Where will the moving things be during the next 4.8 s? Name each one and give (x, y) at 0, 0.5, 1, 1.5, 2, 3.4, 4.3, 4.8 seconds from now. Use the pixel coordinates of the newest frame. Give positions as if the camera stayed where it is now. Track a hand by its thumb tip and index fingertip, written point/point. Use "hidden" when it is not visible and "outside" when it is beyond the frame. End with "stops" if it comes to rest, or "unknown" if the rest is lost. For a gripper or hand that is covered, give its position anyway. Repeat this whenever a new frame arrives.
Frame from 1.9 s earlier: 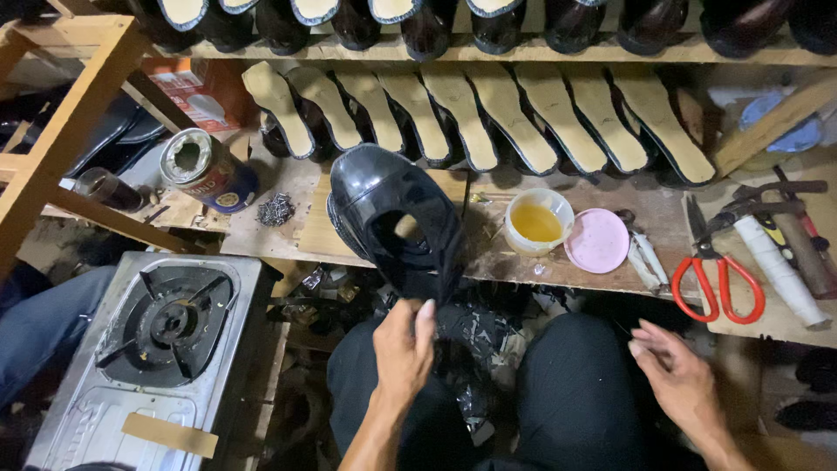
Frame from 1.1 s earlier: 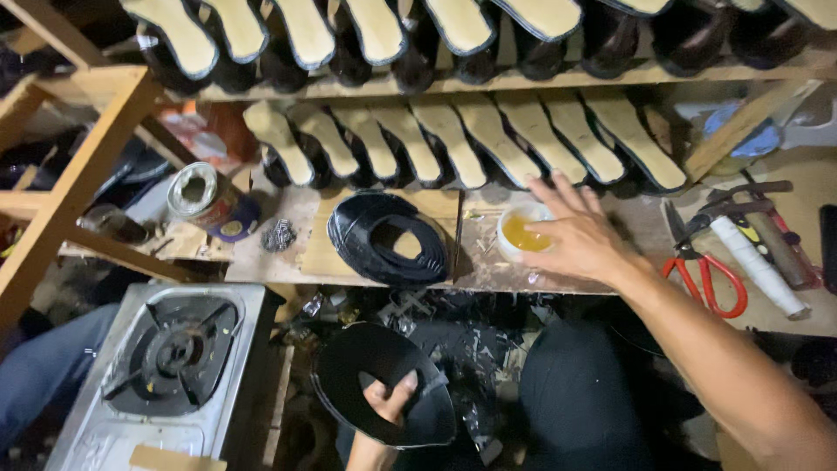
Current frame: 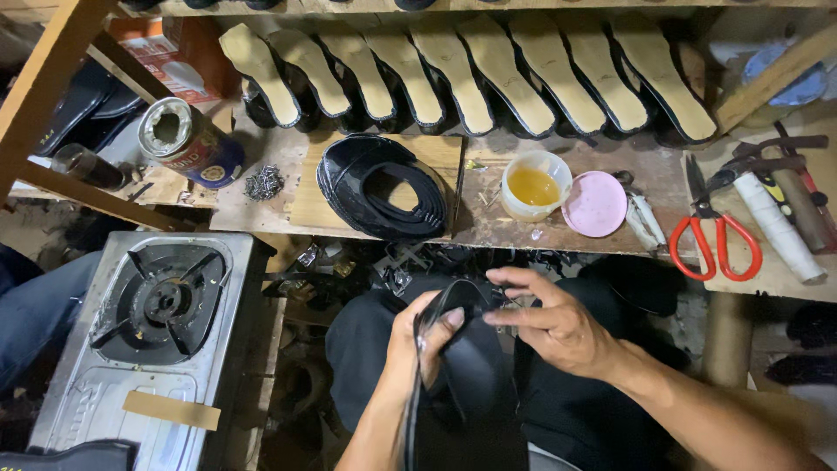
black leather shoe upper: (464, 377) (463, 375) (458, 375) (448, 372) (456, 348) (401, 327) (408, 350) (400, 350)
left hand: (457, 314)/(459, 299) (453, 312)/(459, 296) (459, 298)/(468, 300) (458, 292)/(467, 288) (467, 305)/(459, 345) (418, 295)/(433, 294) (461, 342)/(474, 343) (456, 313)/(468, 335)
right hand: (514, 326)/(486, 318) (505, 331)/(482, 324) (503, 327)/(488, 294) (518, 318)/(494, 309) (497, 334)/(485, 284) (512, 338)/(495, 336) (536, 307)/(520, 296) (526, 344)/(502, 336)

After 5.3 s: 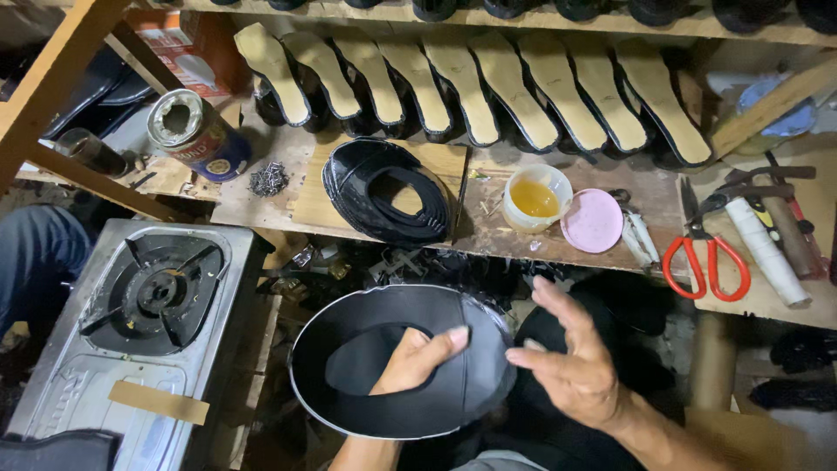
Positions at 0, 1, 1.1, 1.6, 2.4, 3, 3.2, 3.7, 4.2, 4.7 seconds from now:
black leather shoe upper: (403, 361) (429, 363) (433, 363) (443, 350) (446, 336) (462, 319) (472, 327) (468, 350) (471, 299) (671, 306)
left hand: (458, 337)/(473, 339) (451, 337)/(451, 367) (456, 338)/(456, 374) (466, 328)/(474, 365) (482, 324)/(495, 329) (468, 320)/(480, 327) (467, 321)/(484, 326) (499, 354)/(490, 369) (512, 322)/(514, 319) (439, 452)/(466, 434)
right hand: (524, 353)/(511, 357) (524, 223)/(538, 204) (520, 228)/(532, 191) (533, 282)/(530, 279) (514, 345)/(507, 308) (523, 399)/(505, 377) (523, 411)/(510, 399) (547, 320)/(530, 301) (544, 380)/(593, 303) (708, 399)/(774, 343)

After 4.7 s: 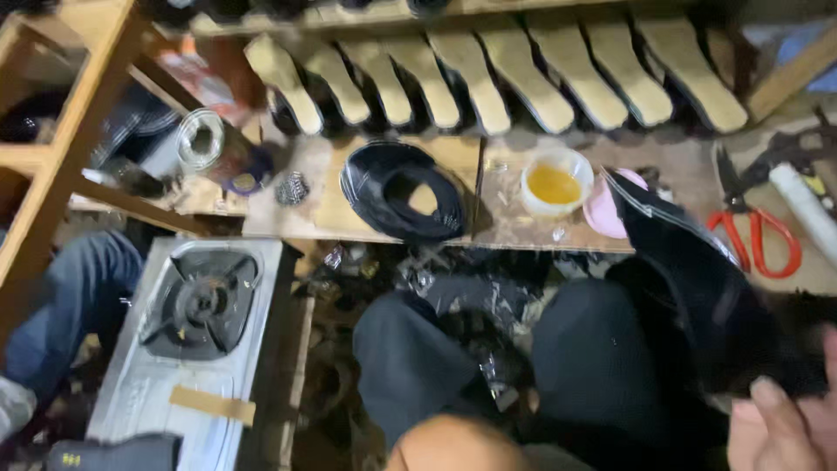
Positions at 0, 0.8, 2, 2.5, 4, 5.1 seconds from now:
black leather shoe upper: (706, 288) (704, 310) (799, 399) (697, 356) hidden hidden
left hand: (450, 458)/(478, 438) (626, 371)/(622, 359) (471, 206)/(452, 175) (456, 206)/(443, 185) (455, 246)/(447, 211) (464, 253)/(458, 239)
right hand: (751, 385)/(825, 322) (756, 411)/(821, 369) outside (717, 378)/(775, 397) (646, 344)/(642, 342) (590, 290)/(587, 262)

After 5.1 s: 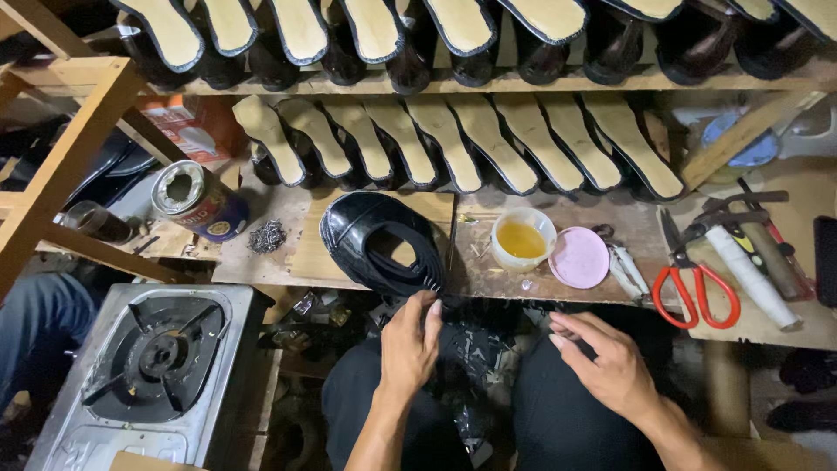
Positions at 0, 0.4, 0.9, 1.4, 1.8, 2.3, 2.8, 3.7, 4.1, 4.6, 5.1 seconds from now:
black leather shoe upper: (382, 243) (396, 250) (424, 399) (427, 395) (480, 386) (481, 398) (445, 385) (459, 389) (447, 382) (434, 383) (422, 355)
left hand: (439, 305)/(433, 292) (427, 306)/(420, 320) (393, 393)/(382, 391) (444, 370)/(449, 359) (486, 345)/(494, 338) (489, 340)/(497, 343) (442, 326)/(447, 309) (456, 309)/(470, 304) (463, 321)/(478, 318) (455, 347)/(468, 347) (431, 308)/(443, 298)
right hand: (559, 342)/(555, 315) (529, 348)/(525, 322) (509, 274)/(515, 231) (535, 300)/(543, 300) (529, 361)/(503, 338) (532, 361)/(512, 350) (523, 281)/(524, 261) (522, 367)/(494, 355) (514, 371)/(500, 330) (512, 377)/(488, 367) (514, 392)/(502, 351)

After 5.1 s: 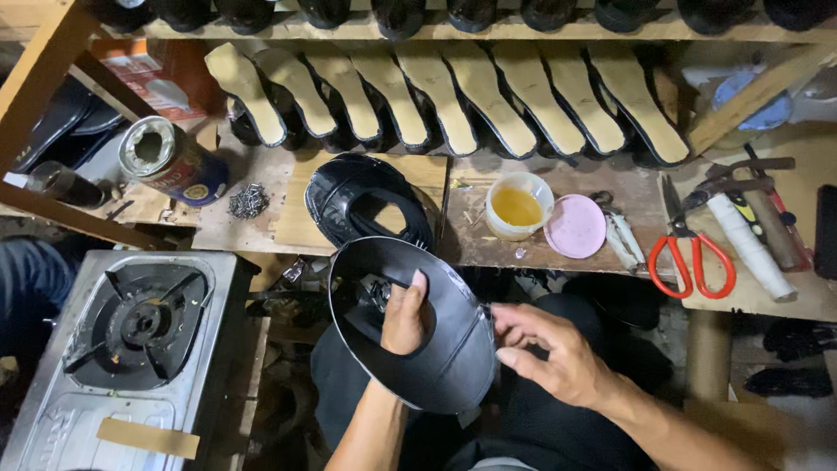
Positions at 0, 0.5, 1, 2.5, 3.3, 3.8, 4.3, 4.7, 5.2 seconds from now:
black leather shoe upper: (412, 324) (406, 329) (404, 326) (435, 357) (447, 356) (459, 337) (451, 320) (460, 328) (466, 334)
left hand: (421, 278)/(434, 266) (453, 324)/(458, 345) (452, 318)/(467, 327) (454, 342)/(446, 354) (472, 330)/(474, 332) (479, 335)/(489, 336) (470, 315)/(476, 317) (482, 326)/(491, 324) (489, 338)/(482, 347)
right hand: (505, 361)/(494, 321) (516, 245)/(532, 226) (506, 325)/(480, 307) (494, 249)/(500, 196) (513, 353)/(496, 345) (523, 327)/(510, 307) (508, 392)/(497, 387) (520, 367)/(504, 363) (528, 362)/(512, 347)

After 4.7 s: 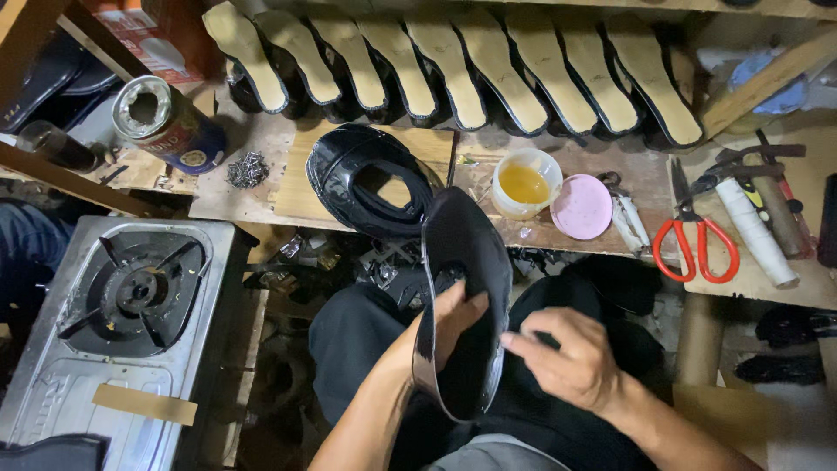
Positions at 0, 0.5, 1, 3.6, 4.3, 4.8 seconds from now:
black leather shoe upper: (462, 304) (468, 309) (423, 291) (669, 400) (664, 404) (664, 395)
left hand: (484, 302)/(493, 301) (491, 314)/(483, 324) (462, 272)/(469, 277) unknown
right hand: (523, 342)/(507, 338) (531, 337)/(516, 322) (533, 372)/(540, 332) (618, 383)/(626, 373) (623, 414)/(645, 387) (608, 405)/(628, 387)

